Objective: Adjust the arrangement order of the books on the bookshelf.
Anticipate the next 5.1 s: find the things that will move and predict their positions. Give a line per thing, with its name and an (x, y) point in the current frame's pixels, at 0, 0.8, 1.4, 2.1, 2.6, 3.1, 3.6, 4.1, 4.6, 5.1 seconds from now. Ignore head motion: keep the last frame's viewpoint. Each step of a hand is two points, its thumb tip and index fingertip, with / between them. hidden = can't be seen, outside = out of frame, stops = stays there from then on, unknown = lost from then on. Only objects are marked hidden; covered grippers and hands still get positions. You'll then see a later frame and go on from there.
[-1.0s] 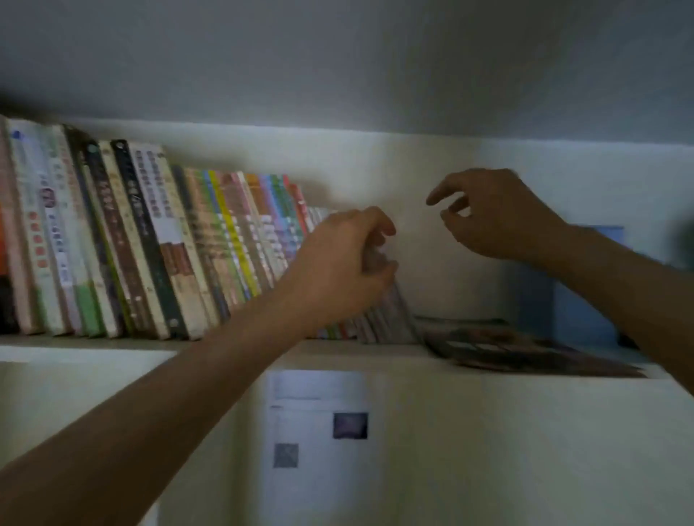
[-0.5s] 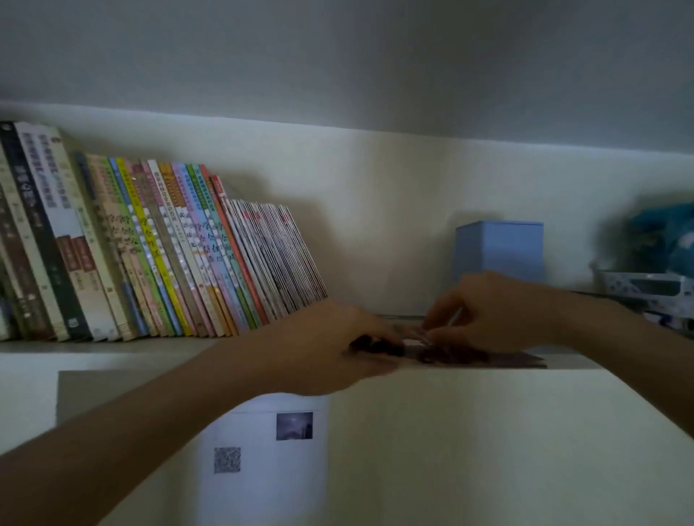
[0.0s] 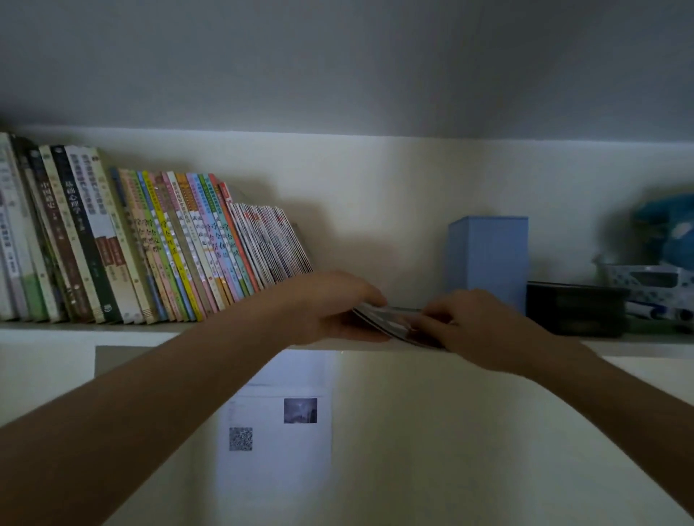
thin book with a lion cover: (399, 324) outside outside outside outside outside outside outside outside outside
left hand: (384, 303)/(387, 304) outside outside outside outside outside outside outside outside outside
right hand: (410, 314)/(415, 331) (80, 239)/(86, 198) outside outside outside outside outside outside outside outside

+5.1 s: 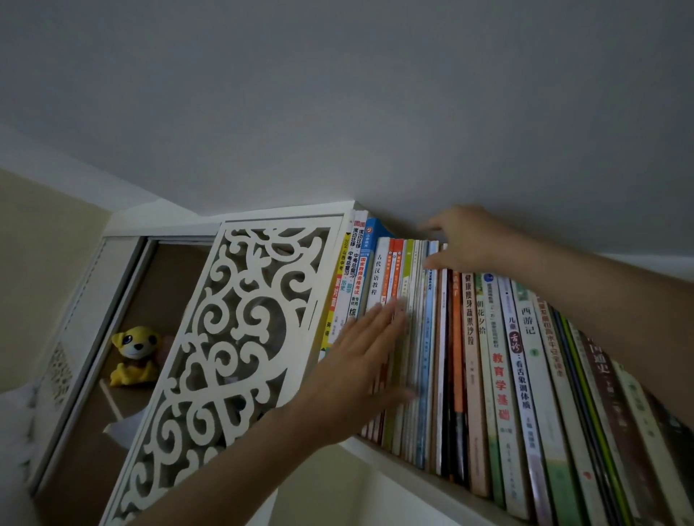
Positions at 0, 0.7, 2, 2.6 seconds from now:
left hand: (416, 389)/(408, 305) (389, 377)/(378, 300) outside/(633, 350) outside
right hand: (416, 261)/(414, 237) (412, 281)/(442, 229) outside/(663, 315) outside

